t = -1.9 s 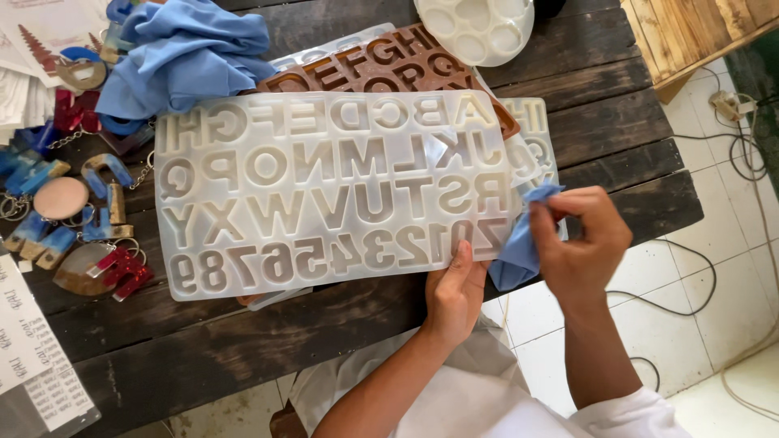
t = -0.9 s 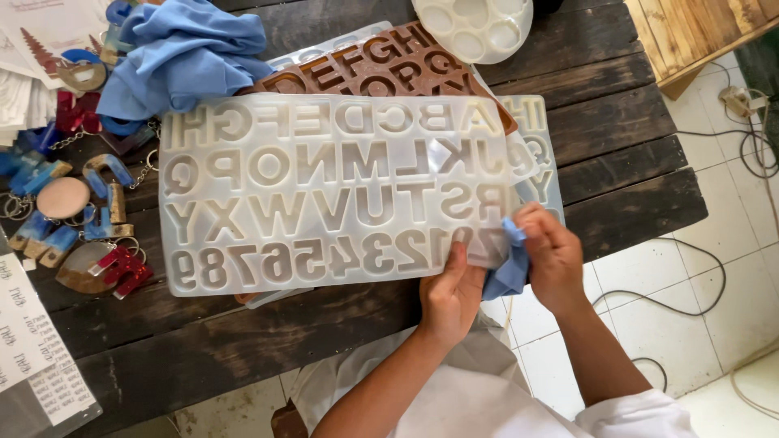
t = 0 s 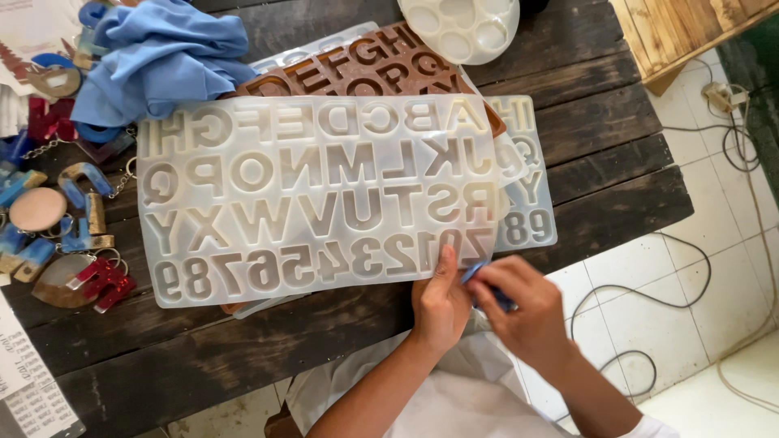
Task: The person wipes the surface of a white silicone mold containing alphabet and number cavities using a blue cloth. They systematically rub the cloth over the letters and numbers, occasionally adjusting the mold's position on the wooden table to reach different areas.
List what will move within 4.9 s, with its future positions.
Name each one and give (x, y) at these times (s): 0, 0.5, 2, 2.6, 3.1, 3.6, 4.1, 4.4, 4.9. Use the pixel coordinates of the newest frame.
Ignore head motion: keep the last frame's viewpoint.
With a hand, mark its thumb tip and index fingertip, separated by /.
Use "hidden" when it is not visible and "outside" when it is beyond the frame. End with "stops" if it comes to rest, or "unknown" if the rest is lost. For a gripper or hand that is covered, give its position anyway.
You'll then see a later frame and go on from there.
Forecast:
white silicone alphabet mold: (319, 200) (321, 198) (338, 231) (335, 232) (335, 239) stops
small blue wiping cloth: (491, 286) (489, 284) (524, 235) (544, 157) (477, 128) (489, 159) (480, 161) (479, 152) (506, 146)
left hand: (447, 247)/(473, 224) (453, 245)/(471, 216) (459, 149)/(461, 108) (466, 122)/(473, 120) (461, 120)/(459, 122) (464, 126)/(461, 127) (465, 125)/(459, 130) (466, 123)/(458, 128) (463, 121)/(460, 119)
right hand: (472, 282)/(475, 276) (492, 251)/(490, 250) (492, 185)/(501, 180) (557, 123)/(576, 124) (477, 136)/(470, 128) (461, 156)/(472, 134) (462, 161)/(466, 155) (462, 144)/(468, 144) (478, 130)/(481, 127)

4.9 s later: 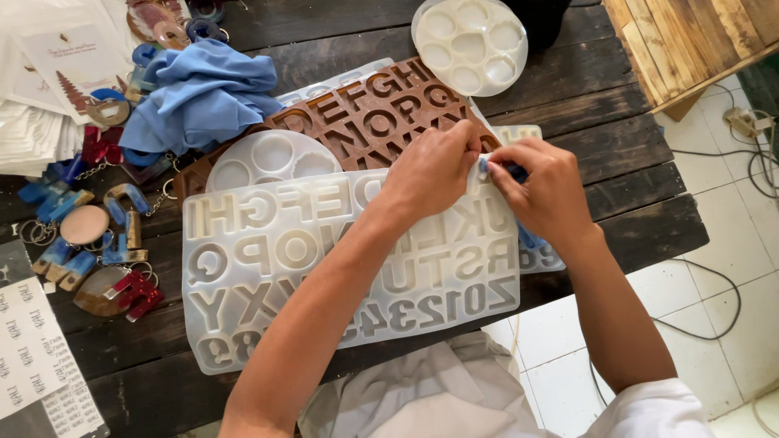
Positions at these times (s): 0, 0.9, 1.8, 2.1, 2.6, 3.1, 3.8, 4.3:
small blue wiping cloth: (515, 180) (508, 190) (523, 196) (525, 188) (519, 188) (520, 187) (511, 189) (498, 176)
left hand: (473, 157)/(470, 155) (479, 158)/(485, 160) (482, 149)/(491, 147) (487, 149)/(492, 147) (484, 143)/(490, 145) (483, 151)/(485, 151) stops
right hand: (488, 165)/(491, 162) (495, 188)/(494, 188) (495, 165)/(502, 156) (493, 162)/(505, 145) (496, 169)/(496, 146) (509, 186)/(508, 144) (485, 172)/(485, 163) (483, 172)/(492, 158)

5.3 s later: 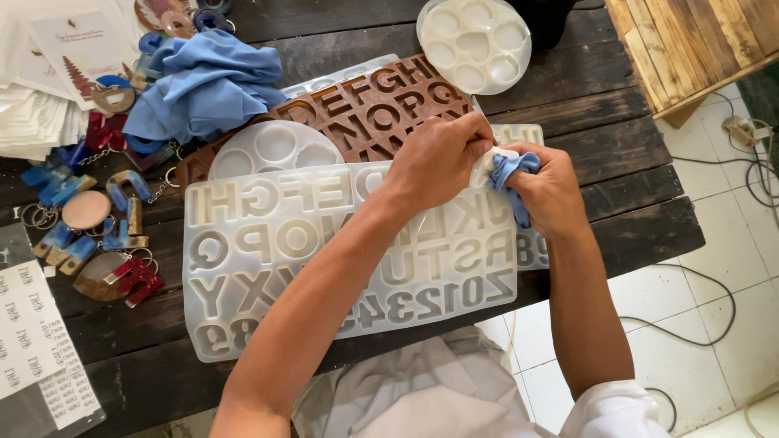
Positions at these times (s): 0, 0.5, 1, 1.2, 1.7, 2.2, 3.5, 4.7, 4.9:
right hand: (493, 163)/(487, 152) (513, 175)/(500, 159) (502, 176)/(499, 168) (504, 174)/(502, 172) (504, 176)/(500, 172) (503, 172)/(503, 172) (502, 184)/(502, 165) (501, 163)/(501, 168) (497, 161)/(499, 169)

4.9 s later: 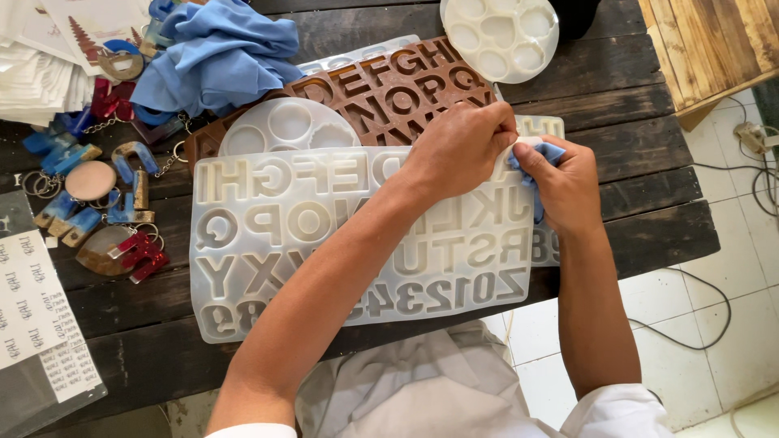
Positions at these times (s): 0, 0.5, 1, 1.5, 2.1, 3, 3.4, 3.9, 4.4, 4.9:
left hand: (511, 138)/(508, 140) (510, 132)/(508, 139) (510, 133)/(509, 138) (511, 135)/(508, 140) (510, 136)/(508, 138) (501, 121)/(504, 133) stops
right hand: (518, 152)/(520, 160) (517, 166)/(526, 173) (514, 165)/(531, 180) (514, 172)/(524, 171) (511, 183)/(518, 161) (519, 171)/(520, 170) (521, 150)/(527, 172) (523, 140)/(547, 178) (519, 146)/(536, 176) (523, 152)/(544, 178)

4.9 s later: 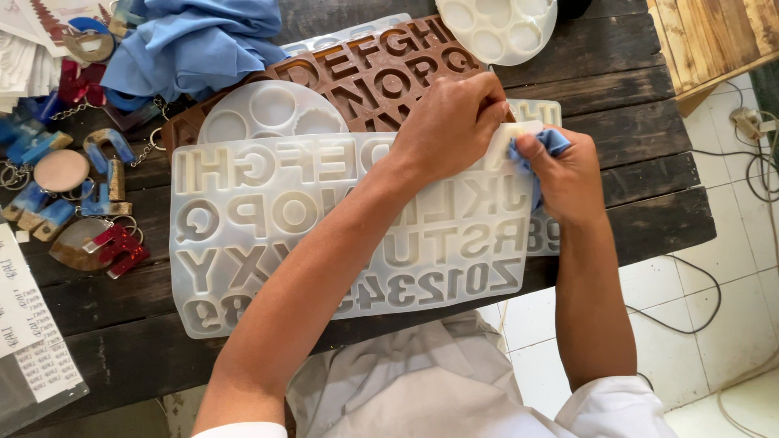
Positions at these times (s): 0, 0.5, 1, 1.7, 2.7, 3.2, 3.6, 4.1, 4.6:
small blue wiping cloth: (540, 148) (588, 131) (502, 145) (495, 181) (482, 159) (492, 182) (451, 157) (464, 160) (488, 186)
left hand: (503, 103)/(498, 114) (488, 95)/(495, 109) (461, 127)/(443, 147) (460, 134)/(447, 142) (454, 129)/(446, 142) (458, 130)/(449, 140) (463, 130)/(450, 142) (460, 136)/(450, 145) (462, 137)/(453, 145)
right hand: (519, 137)/(541, 164) (586, 110)/(598, 94) (498, 139)/(498, 112) (475, 184)/(473, 172) (476, 153)/(472, 150) (477, 167)/(470, 170) (459, 152)/(449, 157) (464, 163)/(467, 161) (480, 182)/(473, 181)

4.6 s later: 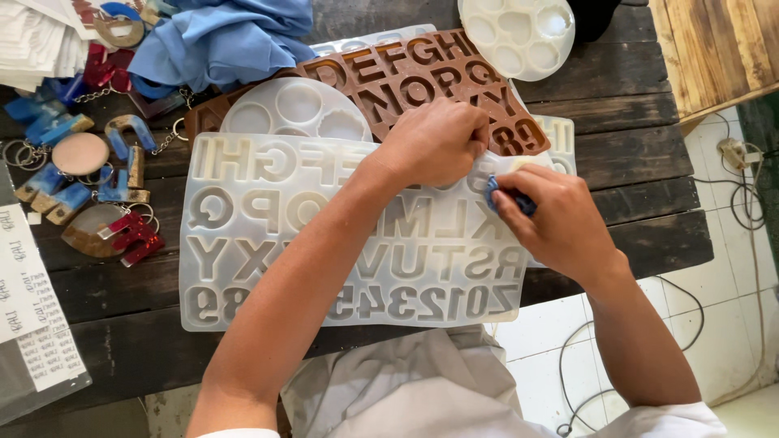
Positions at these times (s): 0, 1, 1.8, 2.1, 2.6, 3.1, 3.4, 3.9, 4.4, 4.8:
small blue wiping cloth: (506, 196) (506, 194) (479, 174) (495, 191) (492, 182) (502, 199) (511, 189) (503, 200) (533, 187) (498, 208)
right hand: (498, 191)/(491, 190) (505, 194)/(498, 190) (485, 188)/(475, 184) (507, 198)/(497, 198) (495, 200)/(484, 188) (490, 191)/(489, 185) (496, 181)/(503, 164) (488, 196)/(485, 184) (507, 181)/(517, 163) (486, 204)/(486, 186)

